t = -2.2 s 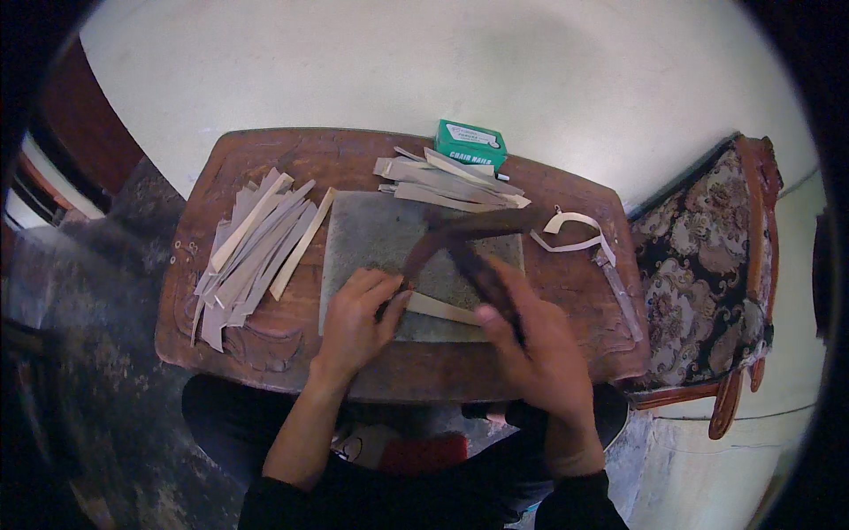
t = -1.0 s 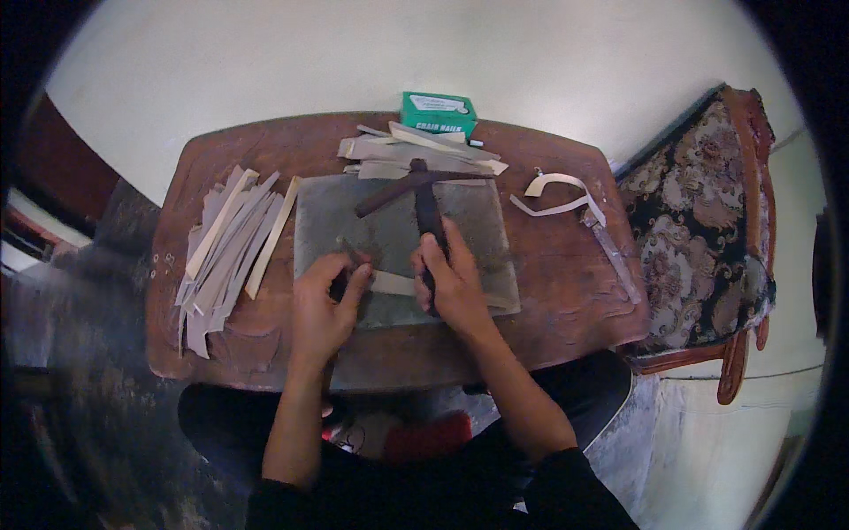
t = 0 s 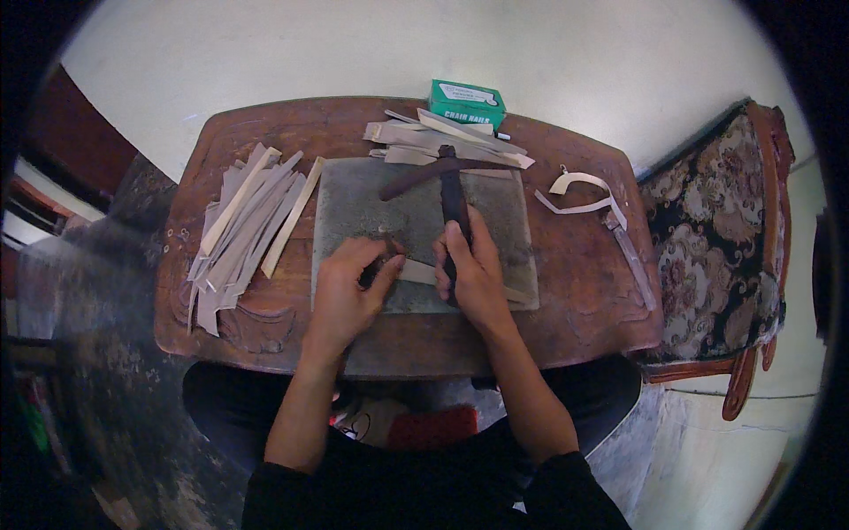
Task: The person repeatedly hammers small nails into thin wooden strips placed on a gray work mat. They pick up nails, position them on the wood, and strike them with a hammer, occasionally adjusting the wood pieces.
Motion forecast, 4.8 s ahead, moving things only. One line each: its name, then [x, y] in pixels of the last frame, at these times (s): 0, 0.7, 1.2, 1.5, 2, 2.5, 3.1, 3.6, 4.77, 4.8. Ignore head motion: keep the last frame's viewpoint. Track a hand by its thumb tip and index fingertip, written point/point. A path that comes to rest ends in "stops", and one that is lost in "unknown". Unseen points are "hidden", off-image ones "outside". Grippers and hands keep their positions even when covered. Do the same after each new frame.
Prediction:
dark cobbler's hammer: [452, 197] [505, 223] [479, 224] [475, 226] [510, 213] [468, 201] [468, 202] [468, 202] [477, 240] [479, 238]
small metal punch: [394, 248] [412, 248] [410, 254] [409, 255] [413, 250] [394, 243] [393, 244] [403, 244] [418, 261] [417, 262]
tapered beige strip: [427, 274] [445, 279] [444, 278] [442, 277] [446, 279] [434, 276] [434, 275] [434, 275] [444, 284] [443, 285]
left hand: [398, 263]/[393, 252] [407, 267]/[403, 253] [409, 268]/[403, 254] [409, 268]/[405, 253] [410, 267]/[405, 253] [403, 263]/[400, 249] [405, 259]/[401, 249] [408, 264]/[404, 253] [414, 275]/[412, 260] [414, 275]/[412, 260]
right hand: [449, 222]/[442, 208] [499, 271]/[503, 227] [496, 278]/[501, 224] [498, 279]/[504, 220] [502, 279]/[512, 225] [466, 224]/[459, 215] [462, 228]/[456, 214] [462, 228]/[457, 212] [497, 293]/[500, 235] [500, 292]/[505, 233]

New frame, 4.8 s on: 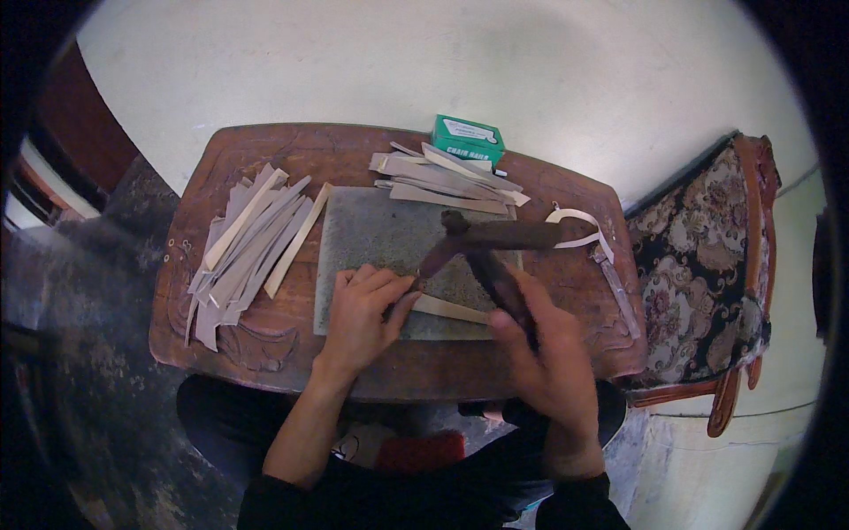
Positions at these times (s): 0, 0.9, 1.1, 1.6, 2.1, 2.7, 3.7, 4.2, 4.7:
dark cobbler's hammer: [483, 265] [493, 239] [473, 220] [460, 226] [458, 226] [485, 220] [494, 255] [483, 257] [477, 230]
small metal punch: [418, 285] [415, 274] [403, 269] [399, 266] [405, 271] [412, 272] [420, 276] [415, 280] [398, 260]
right hand: [500, 315]/[506, 261] [493, 291]/[497, 251] [469, 253]/[463, 240] [456, 251]/[450, 240] [453, 251]/[447, 240] [479, 261]/[478, 239] [500, 307]/[504, 255] [493, 302]/[500, 255] [470, 256]/[462, 242]

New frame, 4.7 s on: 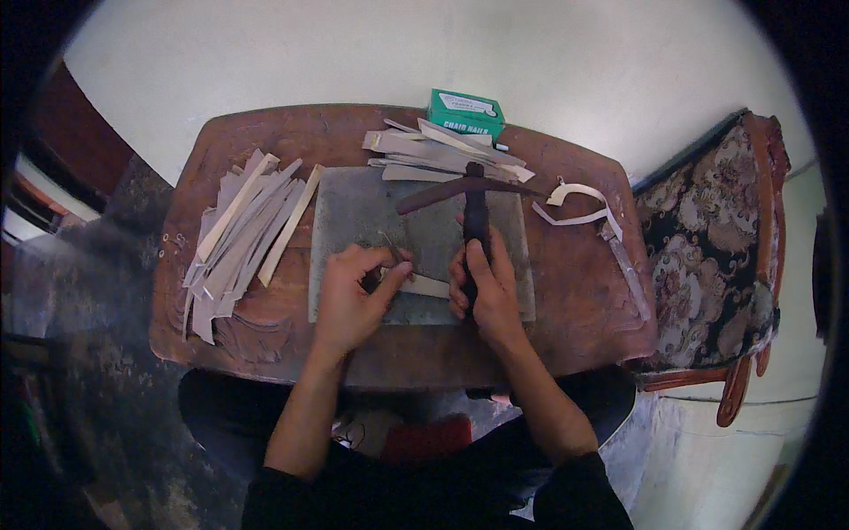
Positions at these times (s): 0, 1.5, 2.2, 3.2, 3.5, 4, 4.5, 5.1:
dark cobbler's hammer: [475, 213] [487, 217] [506, 253] [509, 243] [503, 223] [475, 215] stops
small metal punch: [393, 248] [423, 266] [425, 268] [423, 264] [419, 264] [406, 262] [410, 259] [426, 266]
left hand: [407, 273]/[405, 263] [420, 287]/[416, 274] [422, 286]/[418, 273] [421, 287]/[420, 271] [420, 285]/[419, 272] [417, 278]/[418, 269] [419, 283]/[417, 272] [424, 286]/[421, 274]
right hand: [468, 241]/[460, 226] [484, 243]/[472, 224] [513, 308]/[520, 247] [506, 303]/[515, 244] [502, 278]/[506, 239] [472, 240]/[462, 230] stops

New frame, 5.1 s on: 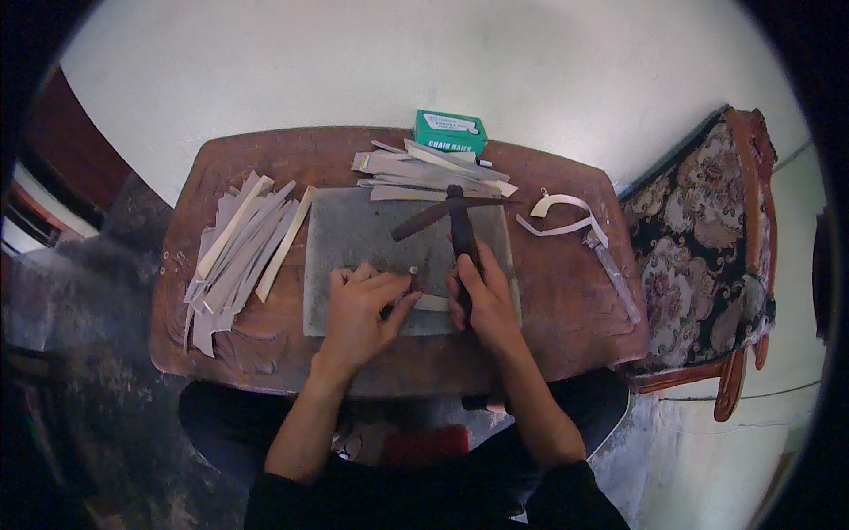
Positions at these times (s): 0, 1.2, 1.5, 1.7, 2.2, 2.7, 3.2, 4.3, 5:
dark cobbler's hammer: [462, 232] [482, 267] [485, 265] [471, 267] [490, 228] [468, 225] [464, 226] [496, 261] [520, 263]
right hand: [458, 257]/[450, 248] [491, 317]/[502, 262] [491, 313]/[500, 259] [490, 314]/[499, 259] [484, 271]/[485, 247] [465, 247]/[457, 238] [462, 248]/[455, 240] [502, 308]/[518, 248] [510, 316]/[530, 257]

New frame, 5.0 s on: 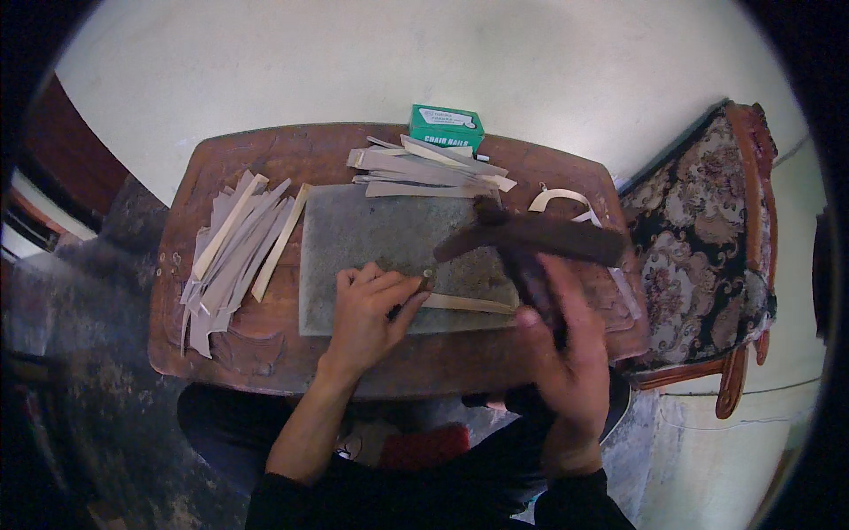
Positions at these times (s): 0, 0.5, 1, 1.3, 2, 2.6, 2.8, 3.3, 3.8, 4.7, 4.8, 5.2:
dark cobbler's hammer: [517, 260] [487, 265] [490, 219] [471, 224] [464, 225] [479, 222] [501, 228] [498, 261] [510, 259] [499, 229] [486, 222] [471, 226]
small metal punch: [426, 281] [420, 284] [413, 275] [402, 269] [411, 277] [426, 279] [426, 281] [429, 285] [431, 283] [427, 282] [422, 277] [416, 282]
right hand: [508, 315]/[528, 254] [496, 314]/[508, 252] [489, 258]/[495, 223] [467, 251]/[474, 222] [462, 252]/[465, 222] [476, 255]/[482, 225] [502, 274]/[509, 224] [509, 312]/[517, 248] [508, 312]/[519, 251] [501, 274]/[513, 219] [485, 256]/[488, 223] [471, 252]/[472, 224]

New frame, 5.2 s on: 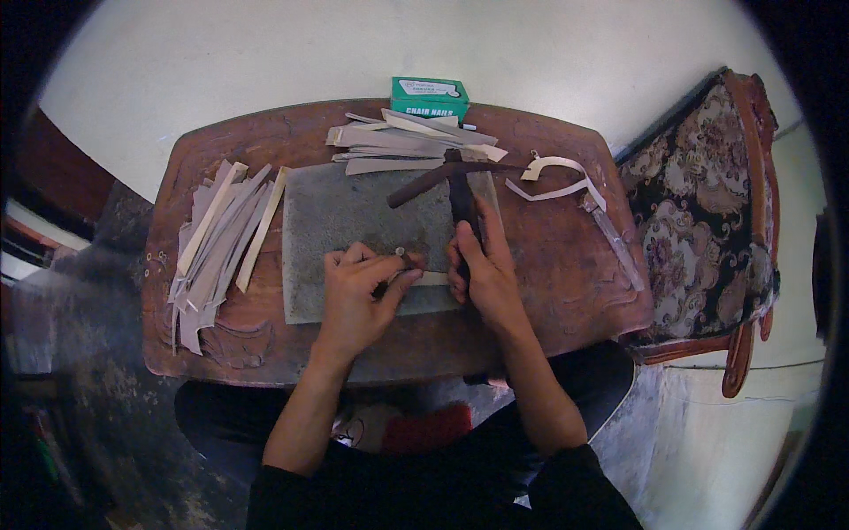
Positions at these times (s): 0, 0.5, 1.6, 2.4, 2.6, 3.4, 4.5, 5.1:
dark cobbler's hammer: [460, 197] [458, 197] [460, 203] [509, 237] [497, 240] [522, 223] [462, 194] [459, 192]
small metal punch: [405, 260] [408, 257] [423, 263] [426, 258] [425, 260] [428, 260] [415, 249] [402, 247]
right hand: [461, 225]/[462, 196] [458, 225]/[459, 196] [460, 231]/[463, 200] [516, 294]/[528, 224] [510, 292]/[521, 225] [517, 286]/[530, 212] [462, 223]/[464, 193] [460, 222]/[461, 191]

